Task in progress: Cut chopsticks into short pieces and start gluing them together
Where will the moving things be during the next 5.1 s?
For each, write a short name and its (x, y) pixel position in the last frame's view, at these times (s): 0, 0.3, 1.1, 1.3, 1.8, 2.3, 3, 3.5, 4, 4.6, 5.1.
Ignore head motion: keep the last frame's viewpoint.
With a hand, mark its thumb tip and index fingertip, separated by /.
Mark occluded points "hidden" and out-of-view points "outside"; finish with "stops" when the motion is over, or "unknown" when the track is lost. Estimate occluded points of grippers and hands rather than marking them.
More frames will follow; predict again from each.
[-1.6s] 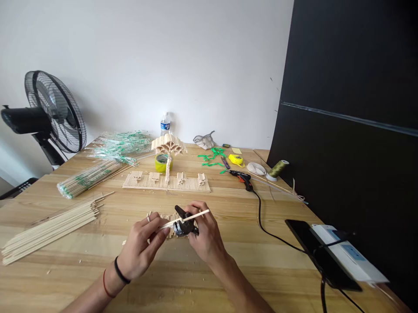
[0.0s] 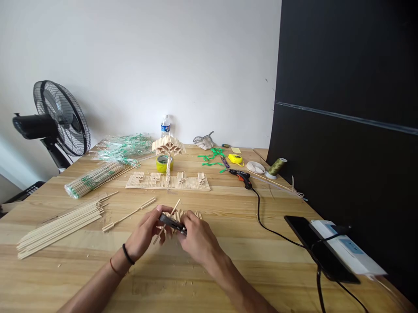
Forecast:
grey and black hand cutter: (173, 223) (172, 230) (170, 225) (171, 225) (171, 223) (171, 220) (167, 231) (187, 211) (198, 205) stops
wooden chopstick: (169, 219) (169, 215) (173, 212) (174, 212) (166, 210) (166, 209) (161, 210) (176, 219) (183, 222) stops
left hand: (162, 205)/(174, 212) (172, 213)/(172, 222) (177, 220)/(165, 230) (176, 219)/(163, 231) (170, 216)/(159, 226) (153, 203)/(163, 215) (165, 209)/(162, 222) (180, 222)/(177, 235) (152, 212)/(156, 201) (151, 209)/(158, 209) (150, 211)/(157, 209)
right hand: (181, 230)/(179, 225) (178, 235)/(175, 228) (181, 231)/(179, 226) (181, 230)/(179, 227) (181, 230)/(179, 225) (173, 226)/(179, 225) (180, 232)/(176, 230) (174, 219)/(174, 222) (182, 210)/(184, 215) stops

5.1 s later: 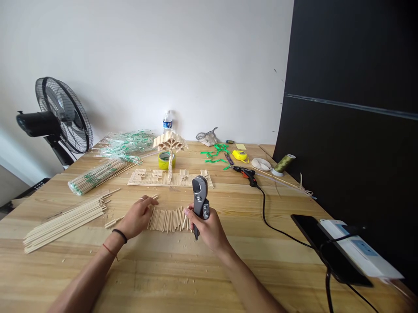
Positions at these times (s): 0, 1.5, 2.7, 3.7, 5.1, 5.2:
grey and black hand cutter: (200, 203) (205, 199) (197, 204) (203, 204) (206, 197) (215, 192)
wooden measuring stick with thick ends: (131, 212) (150, 218) (155, 222) stops
wooden chopstick: (185, 219) (183, 209) (176, 215) (177, 214) (181, 211) (190, 210)
left hand: (151, 208)/(158, 207) (167, 214)/(165, 216) (172, 217)/(166, 223) (172, 218)/(168, 224) (173, 216)/(170, 221) (172, 216)/(170, 219)
right hand: (184, 207)/(186, 213) (189, 205)/(188, 209) (182, 212)/(191, 213) (183, 211)/(188, 213) (190, 205)/(190, 210) (198, 199)/(197, 202)

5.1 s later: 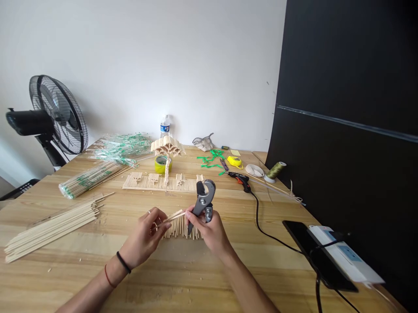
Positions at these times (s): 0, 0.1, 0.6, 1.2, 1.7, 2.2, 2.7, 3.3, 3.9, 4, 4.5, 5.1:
grey and black hand cutter: (203, 203) (211, 198) (197, 204) (197, 206) (197, 207) (198, 205) (224, 196) (220, 200) (197, 212) (190, 212) (184, 220) (182, 217)
wooden measuring stick with thick ends: (155, 227) (154, 227) (47, 235) (20, 248) (136, 232) (162, 224) (158, 228) (158, 230) (149, 223) (154, 224) (157, 229) (156, 229)
wooden chopstick: (178, 217) (187, 216) hidden hidden hidden hidden hidden hidden hidden hidden hidden hidden
wooden chopstick: hidden hidden hidden hidden (161, 218) (174, 226) (193, 210) (192, 210) (188, 191) (195, 195) (202, 204) (201, 203)
left hand: (169, 222)/(166, 227) (168, 221)/(166, 225) (85, 223)/(79, 223) (47, 236)/(51, 236) (158, 227)/(147, 237) (180, 223)/(171, 230) (172, 225)/(179, 224) (177, 225)/(176, 232) (164, 212)/(162, 224) (168, 216)/(167, 225) (169, 223)/(173, 228) (170, 221)/(169, 231)
right hand: (186, 211)/(187, 216) (195, 205)/(194, 208) (203, 215)/(202, 216) (199, 215)/(203, 223) (180, 222)/(175, 214) (180, 215)/(181, 216) (205, 198)/(206, 202) (199, 203)/(200, 205) (195, 213)/(191, 209) (194, 217)/(188, 210) (196, 220)/(187, 209) (192, 219)/(186, 213)

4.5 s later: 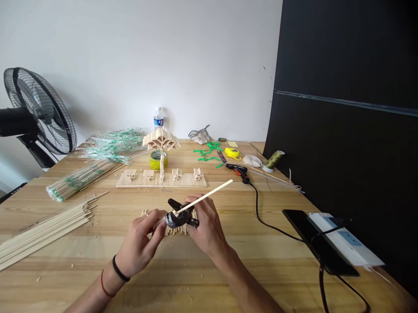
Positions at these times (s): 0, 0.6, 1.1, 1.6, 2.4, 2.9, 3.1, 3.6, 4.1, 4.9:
grey and black hand cutter: (181, 217) (179, 214) (185, 209) (168, 221) (167, 227) (178, 215) (190, 207) (212, 193) stops
wooden measuring stick with thick ends: (152, 229) (150, 228) (130, 206) (116, 216) (116, 216) (116, 216) (116, 216) (116, 216) (116, 216) (137, 216)
wooden chopstick: (199, 199) (198, 198) (187, 194) (166, 207) (167, 204) (145, 189) (175, 211) (196, 206) (192, 208) (189, 206)
short chopstick piece: hidden hidden hidden hidden hidden (175, 263) (175, 263) (174, 258) (174, 243) (175, 222)
left hand: (164, 221)/(168, 226) (165, 219)/(165, 229) (142, 196)/(142, 203) (152, 200)/(162, 205) (164, 211)/(168, 221) (150, 199)/(152, 210) (175, 223)/(167, 239) (178, 274)/(174, 256) (175, 236)/(180, 220) (152, 203)/(150, 209)
right hand: (194, 215)/(183, 205) (189, 215)/(182, 209) (188, 213)/(190, 216) (183, 227)/(179, 222) (180, 231)/(173, 225) (179, 220)/(181, 224) (177, 214)/(176, 217) (196, 195)/(197, 208) (192, 197)/(194, 211) (194, 199)/(191, 203)

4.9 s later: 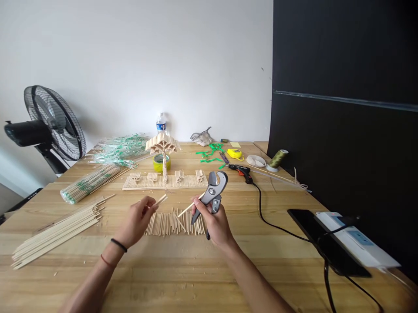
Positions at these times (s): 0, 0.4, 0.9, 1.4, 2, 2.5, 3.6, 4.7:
grey and black hand cutter: (211, 195) (212, 194) (207, 198) (204, 201) (207, 238) (212, 272) (178, 262) (200, 242)
wooden measuring stick with thick ends: (142, 216) (160, 228) (161, 231) (158, 230) (146, 233) (168, 293) (81, 292) (83, 283)
wooden chopstick: (191, 206) (187, 206) (187, 208) (184, 209) (186, 212) (214, 264) (168, 258) (180, 254)
left hand: (156, 204)/(155, 210) (177, 223)/(179, 222) (178, 226)/(185, 218) (179, 224)/(181, 226) (172, 223)/(175, 231) (195, 277)/(198, 284) (121, 247)/(120, 246) (180, 258)/(179, 270)
right hand: (195, 199)/(193, 204) (193, 201)/(193, 201) (188, 205)/(187, 206) (185, 208)/(184, 205) (212, 242)/(200, 228) (233, 281)/(216, 258) (187, 277)/(188, 277) (181, 248)/(179, 250)

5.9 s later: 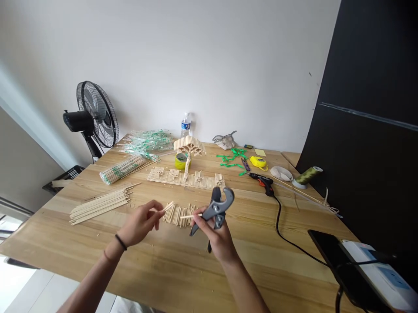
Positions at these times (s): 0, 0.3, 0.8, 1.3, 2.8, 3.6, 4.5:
grey and black hand cutter: (215, 210) (220, 199) (230, 199) (222, 202) (224, 203) (226, 195) (223, 193)
wooden measuring stick with thick ends: (153, 218) (182, 207) (179, 206) (179, 207) (178, 206) (169, 200) (87, 212)
wooden chopstick: (190, 217) (196, 207) (198, 205) (196, 207) (192, 204) hidden hidden
left hand: (166, 212)/(163, 216) (193, 206)/(194, 210) (187, 209)/(192, 209) (189, 209)/(192, 210) (187, 205)/(190, 209) (178, 197)/(178, 200) (103, 208)/(101, 208)
right hand: (195, 217)/(194, 218) (202, 201)/(200, 205) (212, 199)/(212, 203) (201, 205)/(201, 204) (206, 202)/(204, 201) (214, 203)/(215, 205) (215, 198)/(213, 209)

